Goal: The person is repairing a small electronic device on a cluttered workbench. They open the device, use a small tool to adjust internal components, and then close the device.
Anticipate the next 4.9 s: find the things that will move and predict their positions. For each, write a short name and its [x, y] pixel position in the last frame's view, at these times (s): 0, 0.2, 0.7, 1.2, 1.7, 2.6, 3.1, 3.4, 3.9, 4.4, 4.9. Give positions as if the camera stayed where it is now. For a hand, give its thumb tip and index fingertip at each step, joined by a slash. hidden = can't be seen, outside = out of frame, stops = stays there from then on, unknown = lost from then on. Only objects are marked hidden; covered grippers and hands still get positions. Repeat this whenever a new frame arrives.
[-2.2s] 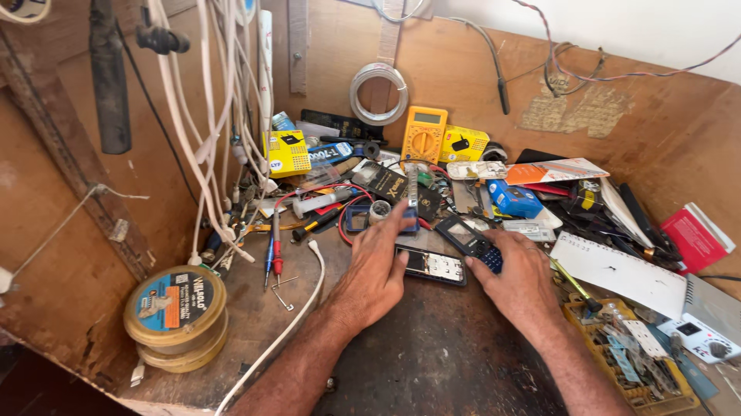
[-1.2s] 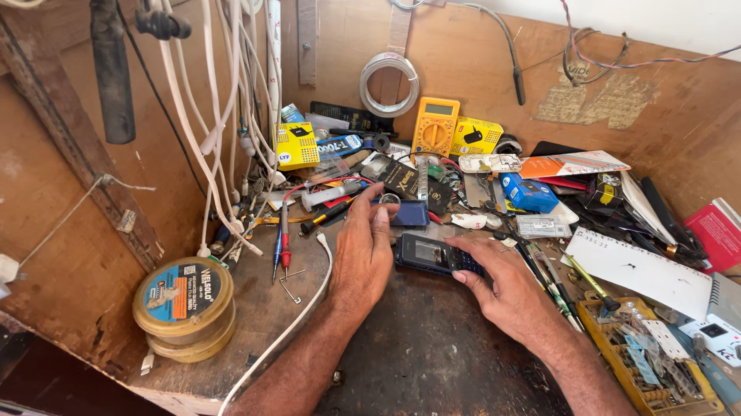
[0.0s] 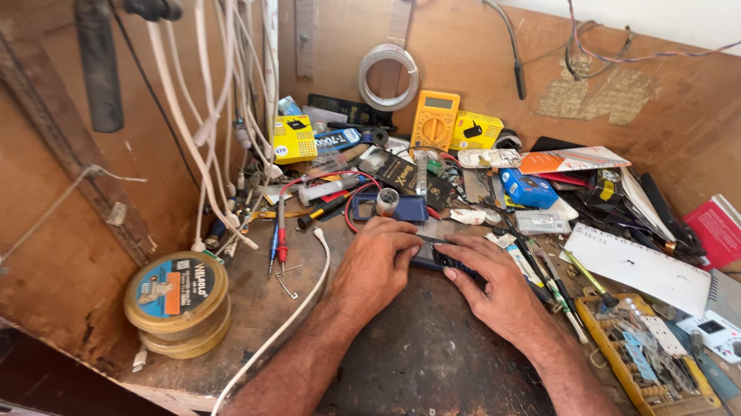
dark blue phone body: [433, 262] [438, 262] [442, 263] [442, 263] [448, 258] [444, 255] [443, 258] [449, 259] [461, 242] [459, 245] [451, 245]
phone front cover with keypad: [438, 255] [440, 255] [443, 256] [443, 255] [446, 253] [443, 246] [443, 250] [449, 252] [460, 238] [458, 241] [453, 240]
left hand: [411, 249]/[417, 242] [417, 254]/[417, 241] [421, 260]/[420, 237] [421, 270]/[425, 241] [425, 256]/[422, 240] [421, 254]/[427, 228] [407, 251]/[424, 235] [406, 252]/[425, 234] [439, 252]/[426, 206] [440, 239]/[439, 214] [443, 245]/[439, 214]
right hand: [447, 275]/[440, 248] [447, 276]/[440, 250] [449, 274]/[443, 250] [449, 276]/[444, 249] [453, 271]/[454, 247] [462, 265]/[462, 243] [455, 270]/[460, 250] [456, 273]/[460, 253] [469, 257]/[476, 237] [456, 261]/[459, 235] [462, 259]/[458, 238]

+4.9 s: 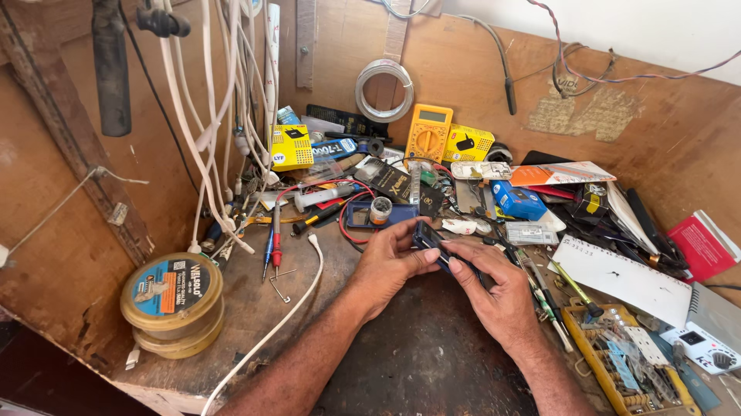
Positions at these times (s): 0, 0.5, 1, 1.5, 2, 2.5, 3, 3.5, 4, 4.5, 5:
left hand: [435, 252]/[431, 222] [436, 254]/[431, 221] [439, 259]/[432, 222] [439, 260]/[432, 210] [442, 259]/[438, 222] [440, 254]/[445, 229] [435, 252]/[440, 231] [436, 260]/[443, 242] [437, 262]/[439, 251] [440, 256]/[443, 238] [437, 268]/[441, 250]
right hand: [453, 266]/[449, 245] [450, 269]/[443, 244] [449, 268]/[438, 242] [450, 268]/[440, 242] [447, 274]/[442, 244] [455, 266]/[461, 245] [452, 267]/[458, 246] [456, 266]/[460, 249] [447, 272]/[453, 256] [460, 262]/[465, 241] [457, 266]/[463, 254]

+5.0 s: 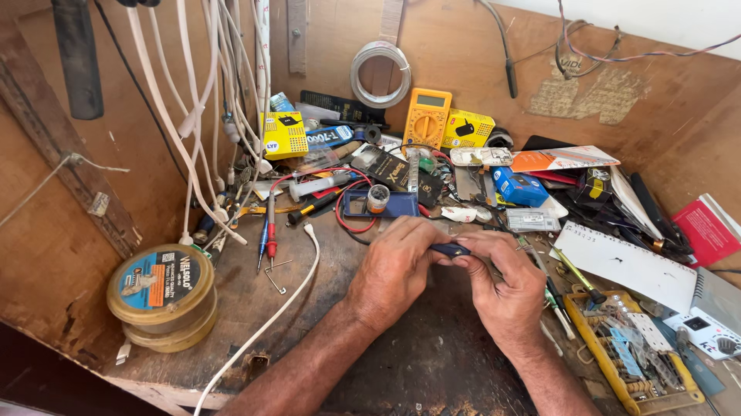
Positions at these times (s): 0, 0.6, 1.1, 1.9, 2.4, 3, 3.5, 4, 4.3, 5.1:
dark blue phone body: [449, 250] [451, 251] [447, 242] [454, 240] [448, 245] [451, 241] [450, 249] [442, 249] [450, 227] [449, 246]
left hand: [436, 256]/[440, 238] [435, 256]/[443, 240] [435, 247]/[438, 228] [427, 240]/[426, 227] [421, 247]/[430, 233] [418, 242]/[425, 230] [429, 250]/[435, 235] [424, 251]/[433, 245] [425, 233]/[431, 217] [433, 245]/[442, 231]
right hand: [457, 254]/[463, 241] [455, 258]/[464, 248] [451, 258]/[467, 235] [460, 249]/[471, 233] [452, 256]/[463, 239] [458, 253]/[477, 230] [447, 260]/[457, 244] [453, 254]/[457, 247] [468, 238]/[486, 218] [459, 247]/[464, 236]

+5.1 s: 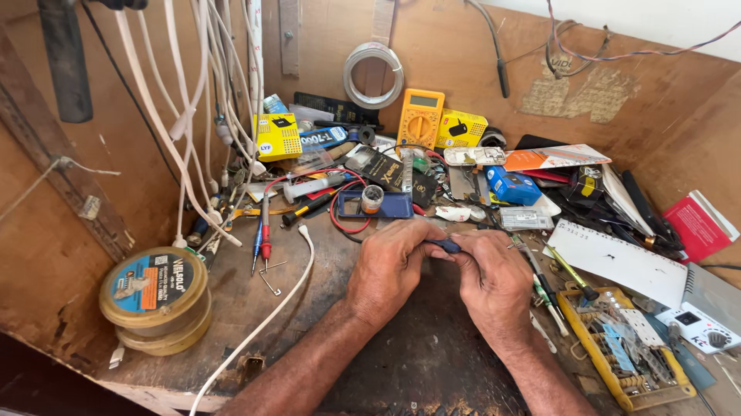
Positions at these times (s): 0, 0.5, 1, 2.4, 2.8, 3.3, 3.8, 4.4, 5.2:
dark blue phone body: [442, 246] [444, 240] [443, 248] [439, 239] [444, 248] [454, 236] [448, 242] [453, 247] [450, 230]
left hand: [426, 246]/[436, 232] [433, 248]/[431, 222] [417, 242]/[418, 230] [420, 238]/[425, 220] [425, 246]/[436, 234] [421, 240]/[434, 221] [449, 249]/[448, 230] [441, 252]/[446, 238] [446, 228]/[450, 219]
right hand: [452, 247]/[457, 236] [454, 248]/[462, 236] [444, 263]/[459, 242] [452, 250]/[465, 235] [444, 257]/[457, 241] [449, 245]/[469, 222] [449, 250]/[466, 234] [451, 254]/[462, 238] [463, 239]/[461, 221]

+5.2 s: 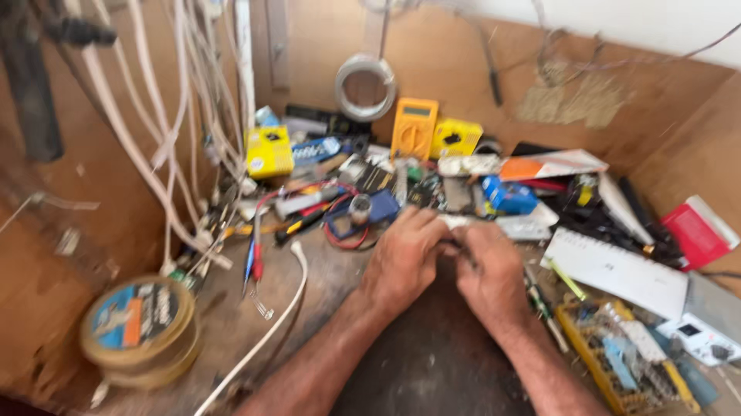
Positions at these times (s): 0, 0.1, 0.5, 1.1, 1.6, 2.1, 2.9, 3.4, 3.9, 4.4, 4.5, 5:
left hand: [443, 240]/[447, 231] [443, 244]/[450, 235] [450, 243]/[449, 222] [420, 242]/[435, 221] [424, 246]/[437, 237] [403, 238]/[423, 222] [422, 243]/[432, 227] [416, 229]/[421, 212] [416, 229]/[418, 214] [423, 222]/[443, 241] [425, 230]/[446, 237] [424, 236]/[442, 225]
right hand: [461, 250]/[458, 232] [458, 245]/[459, 232] [454, 246]/[461, 228] [456, 239]/[472, 220] [444, 253]/[456, 239] [446, 247]/[457, 232] [443, 250]/[455, 241] [455, 238]/[472, 211] [466, 231]/[482, 200] [465, 228]/[472, 200] [463, 231]/[470, 203] [458, 235]/[467, 205]

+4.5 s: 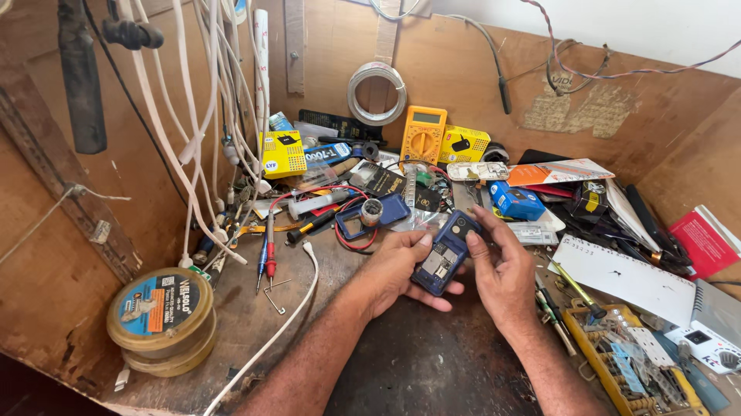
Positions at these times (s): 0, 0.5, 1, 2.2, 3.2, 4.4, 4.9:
dark blue phone body: [445, 252] [444, 248] [445, 248] [436, 252] [426, 239] [416, 236] [431, 236]
small white SIM card: hidden hidden hidden hidden hidden [451, 238] [431, 247]
left hand: [431, 236]/[452, 244] [430, 242]/[448, 231] [433, 255]/[443, 227] [427, 247]/[426, 230] [418, 225]/[433, 225] [417, 218]/[423, 223] [422, 230]/[429, 206]
right hand: [469, 237]/[475, 210] [464, 241]/[472, 212] [459, 241]/[465, 213] [467, 243]/[466, 236] [490, 238]/[501, 241] [464, 236]/[465, 232] [445, 246]/[445, 245]

